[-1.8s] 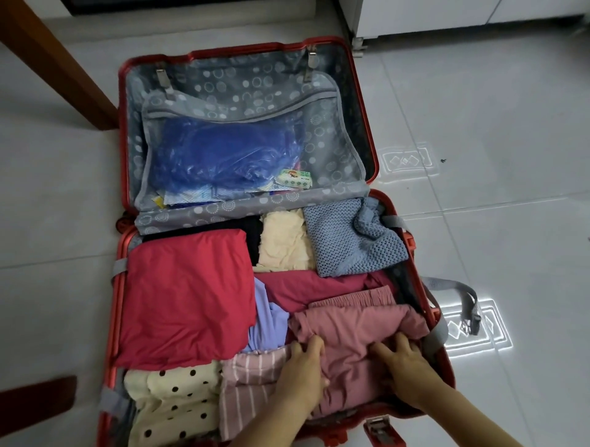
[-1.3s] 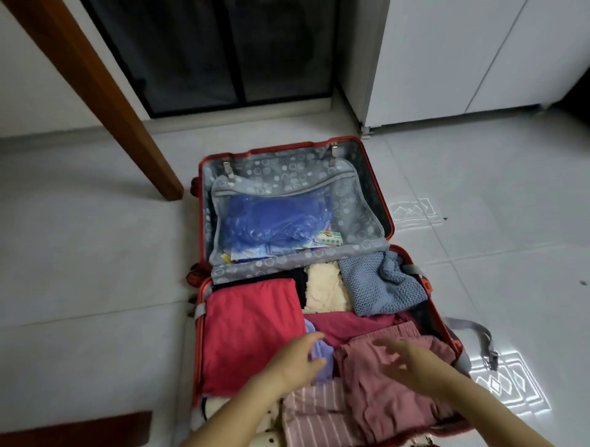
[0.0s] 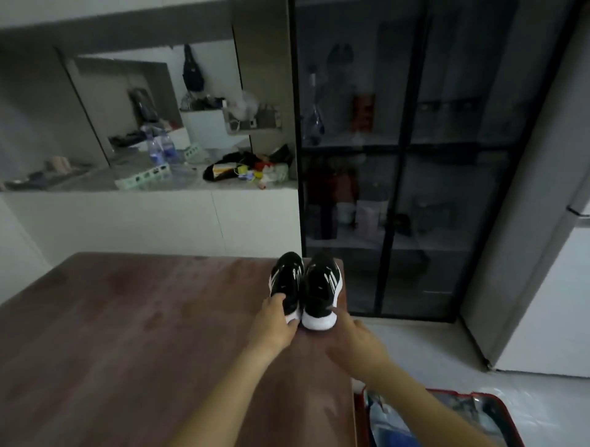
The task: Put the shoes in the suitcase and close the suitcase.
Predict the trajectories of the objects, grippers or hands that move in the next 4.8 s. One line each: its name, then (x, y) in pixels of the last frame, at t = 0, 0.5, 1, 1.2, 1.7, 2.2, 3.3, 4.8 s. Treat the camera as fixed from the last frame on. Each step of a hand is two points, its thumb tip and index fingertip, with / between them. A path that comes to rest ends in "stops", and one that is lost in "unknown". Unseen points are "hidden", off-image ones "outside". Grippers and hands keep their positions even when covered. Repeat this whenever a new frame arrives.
black sneaker with white stripes: (287, 284) (284, 287) (335, 304) (417, 341) outside outside outside outside
black sneaker with white stripes: (321, 289) (317, 284) (375, 324) (475, 383) outside outside outside outside
left hand: (296, 317)/(285, 295) (292, 318)/(285, 308) (342, 354)/(335, 343) (432, 408)/(425, 390) outside outside outside outside
right hand: (325, 345)/(331, 305) (309, 309)/(317, 305) (367, 368)/(378, 362) (460, 444)/(477, 433) outside outside outside outside

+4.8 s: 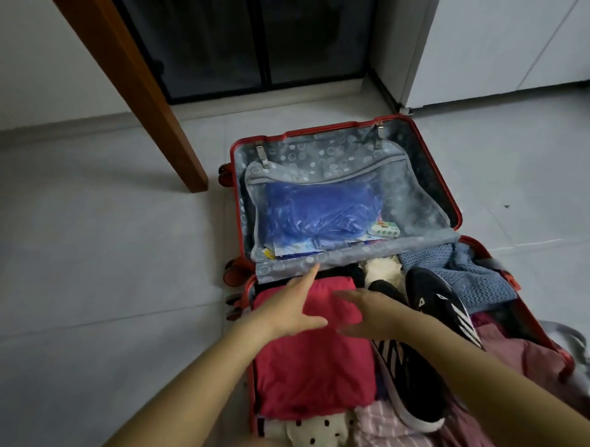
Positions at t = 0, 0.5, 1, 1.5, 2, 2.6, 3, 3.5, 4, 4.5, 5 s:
gray buckle strap: hidden (246, 325) (221, 383) (308, 373) (322, 357) (332, 352) (332, 352) (332, 352) (332, 352) (332, 352) (314, 352)
gray buckle strap: (564, 335) (564, 335) (564, 335) (564, 335) (564, 335) (559, 336) (523, 330) (485, 279) (441, 286) (378, 271) (468, 300)
left hand: (330, 318)/(319, 257) (258, 326)/(249, 310) (243, 359)/(235, 363) (309, 319)/(313, 320) (343, 357)/(332, 344) (457, 318)/(447, 290) (494, 319)/(481, 296) (544, 298)/(515, 291) (459, 266)/(475, 279) (401, 258)/(393, 268) (358, 343)/(347, 330)
right hand: (336, 328)/(334, 286) (316, 335)/(306, 301) (253, 383)/(249, 359) (304, 358)/(299, 345) (370, 329)/(372, 320) (566, 324)/(560, 322) (534, 313)/(528, 319) (532, 328)/(512, 323) (471, 325)/(460, 290) (396, 287)/(406, 292) (379, 307)/(383, 318)

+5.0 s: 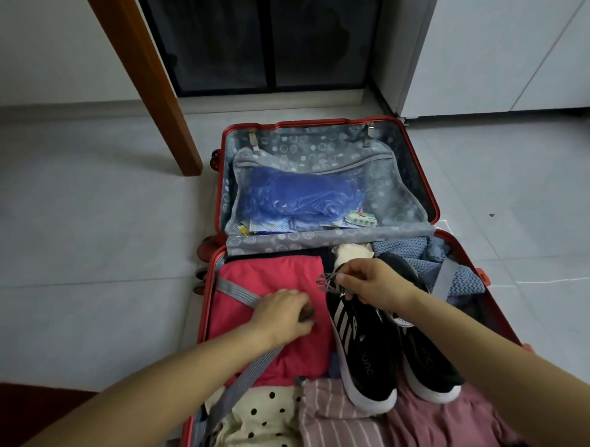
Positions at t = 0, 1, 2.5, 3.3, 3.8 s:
red suitcase: (332, 253) (332, 253) (337, 254) (329, 238) (327, 204)
gray buckle strap: (433, 286) (434, 289) (450, 278) stops
left hand: (315, 317)/(308, 305) (300, 314)/(299, 300) (240, 221)/(224, 211) (229, 186)/(227, 183) (217, 167)/(205, 145)
right hand: (336, 275)/(338, 283) (324, 286)/(324, 295) (294, 336)/(290, 271) (277, 236)/(300, 208) (277, 226)/(299, 203)

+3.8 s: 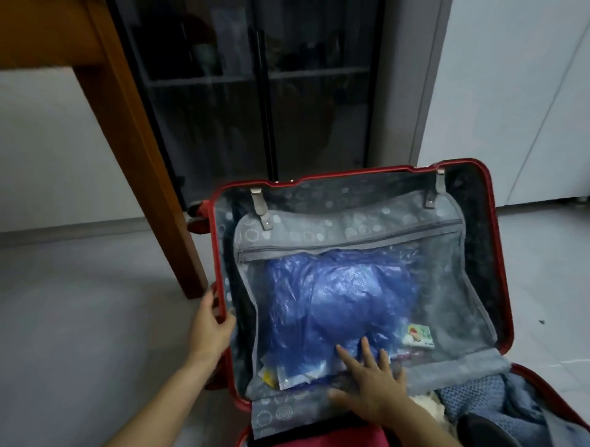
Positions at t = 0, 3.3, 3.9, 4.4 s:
red suitcase: (369, 336) hidden outside outside

